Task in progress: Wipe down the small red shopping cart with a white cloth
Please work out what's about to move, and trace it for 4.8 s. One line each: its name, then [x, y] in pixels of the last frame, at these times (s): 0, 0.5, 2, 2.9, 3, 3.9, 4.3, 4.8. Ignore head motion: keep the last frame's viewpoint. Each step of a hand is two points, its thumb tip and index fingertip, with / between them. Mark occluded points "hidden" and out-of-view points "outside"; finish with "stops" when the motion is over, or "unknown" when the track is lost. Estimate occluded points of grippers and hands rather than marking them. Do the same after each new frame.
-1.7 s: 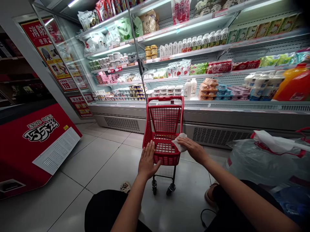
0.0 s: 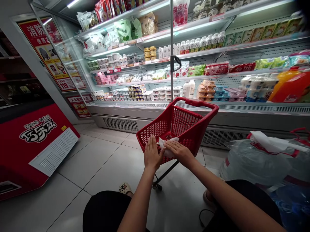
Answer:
small red shopping cart: [177, 131] [177, 134] [175, 135] stops
white cloth: [168, 145] [163, 145] [185, 134] [179, 135] [187, 130] [183, 134] [189, 130] [196, 126]
left hand: [164, 147]/[154, 136] [158, 153]/[153, 137] [162, 155]/[160, 141] [169, 154]/[165, 138] [168, 154]/[165, 138] [172, 156]/[168, 138] [174, 157]/[170, 139] [174, 158]/[170, 139]
right hand: [173, 150]/[164, 144] [163, 155]/[154, 149] [186, 144]/[177, 136] [185, 143]/[174, 139] [191, 139]/[180, 134] [188, 141]/[177, 138] [190, 139]/[181, 134] [197, 134]/[188, 130]

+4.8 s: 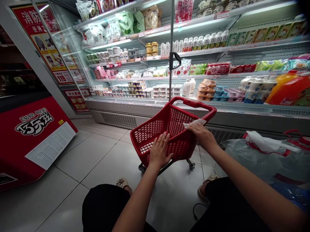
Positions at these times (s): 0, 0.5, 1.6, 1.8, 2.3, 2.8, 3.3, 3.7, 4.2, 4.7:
white cloth: [195, 124] [186, 128] [169, 139] [187, 131] [189, 125] [170, 139] [188, 129] [169, 139] [181, 133] [179, 143]
left hand: [173, 153]/[169, 135] [172, 153]/[166, 134] [160, 156]/[159, 139] [160, 156]/[159, 139] [161, 156]/[159, 140] [160, 158]/[159, 141] [160, 158]/[160, 142] [160, 157]/[157, 141] [159, 156]/[159, 141] [173, 156]/[169, 141]
right hand: [195, 132]/[187, 127] [189, 136]/[179, 131] [174, 147]/[163, 141] [193, 142]/[183, 135] [192, 134]/[186, 125] [172, 151]/[163, 143] [187, 136]/[180, 128] [166, 150]/[158, 142] [182, 139]/[174, 133] [177, 155]/[169, 148]

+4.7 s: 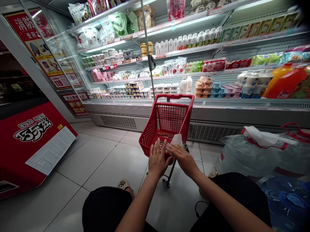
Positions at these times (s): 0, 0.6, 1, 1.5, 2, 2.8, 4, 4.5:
small red shopping cart: [168, 130] [168, 131] [166, 130] [167, 130] [166, 131] [162, 132] [160, 132] [163, 132]
white cloth: [176, 142] [183, 145] [172, 148] [176, 146] [187, 146] [184, 145] [197, 144] [199, 142]
left hand: [171, 156]/[166, 140] [166, 152]/[165, 139] [162, 155]/[162, 138] [170, 156]/[167, 139] [172, 157]/[170, 140] [180, 163]/[180, 146] [175, 151]/[175, 134] [171, 147]/[175, 133]
right hand: [175, 154]/[167, 148] [184, 156]/[174, 147] [174, 155]/[165, 148] [176, 156]/[168, 146] [194, 157]/[185, 147] [185, 160]/[176, 150] [197, 152]/[190, 141] [204, 151]/[196, 140]

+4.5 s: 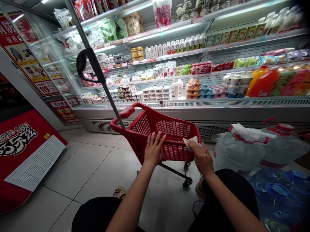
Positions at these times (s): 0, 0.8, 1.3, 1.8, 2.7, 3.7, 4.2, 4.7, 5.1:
white cloth: [190, 143] [198, 142] [178, 140] [178, 139] [177, 139] [161, 137] [173, 138] [145, 133] [169, 137]
left hand: [164, 150]/[167, 135] [166, 152]/[171, 136] [163, 152]/[168, 136] [167, 154]/[168, 137] [163, 153]/[167, 137] [152, 148]/[152, 134] [146, 149]/[148, 134] [146, 147]/[145, 132] [149, 150]/[149, 135]
right hand: [196, 151]/[188, 140] [203, 151]/[195, 139] [183, 151]/[173, 140] [179, 149]/[171, 138] [180, 150]/[171, 139] [161, 147]/[153, 137] [177, 149]/[167, 138] [144, 144]/[136, 135] [174, 147]/[164, 138]

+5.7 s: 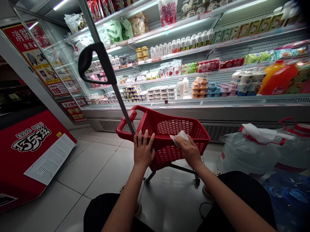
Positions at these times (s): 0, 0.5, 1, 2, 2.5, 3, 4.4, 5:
small red shopping cart: [163, 139] [159, 137] [156, 138] [153, 138] [147, 138] [140, 140] [147, 137] [148, 134]
white cloth: [180, 137] [172, 140] [203, 144] [200, 145] [186, 150] [181, 135] [178, 146] [182, 140]
left hand: [153, 148]/[155, 134] [160, 150]/[161, 136] [159, 150]/[160, 135] [171, 156]/[174, 141] [181, 155]/[178, 139] [171, 159]/[170, 143] [166, 157]/[158, 142] [170, 163]/[166, 147]
right hand: [184, 146]/[174, 137] [175, 148]/[165, 140] [212, 153]/[201, 141] [209, 156]/[198, 145] [196, 162]/[185, 154] [189, 142]/[178, 137] [186, 158]/[173, 152] [189, 148]/[178, 140]

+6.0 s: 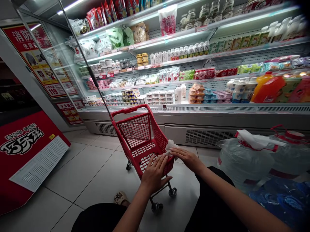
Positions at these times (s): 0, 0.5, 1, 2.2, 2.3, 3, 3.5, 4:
small red shopping cart: [142, 142] [150, 141] [157, 139] [159, 137] stops
white cloth: [170, 147] [170, 145] [175, 155] [176, 140] [178, 141] [185, 144] [182, 149] [176, 151]
left hand: [172, 177]/[169, 157] [164, 177]/[167, 159] [167, 168]/[164, 151] [173, 169]/[171, 151] [173, 168]/[170, 151] [169, 165]/[168, 148] [172, 166]/[168, 146] [172, 166]/[169, 147]
right hand: [180, 157]/[169, 153] [178, 150]/[168, 147] [185, 167]/[175, 160] [184, 146]/[174, 140] [184, 149]/[175, 143] [189, 155]/[180, 145] [190, 157]/[180, 148] [180, 162]/[170, 154]

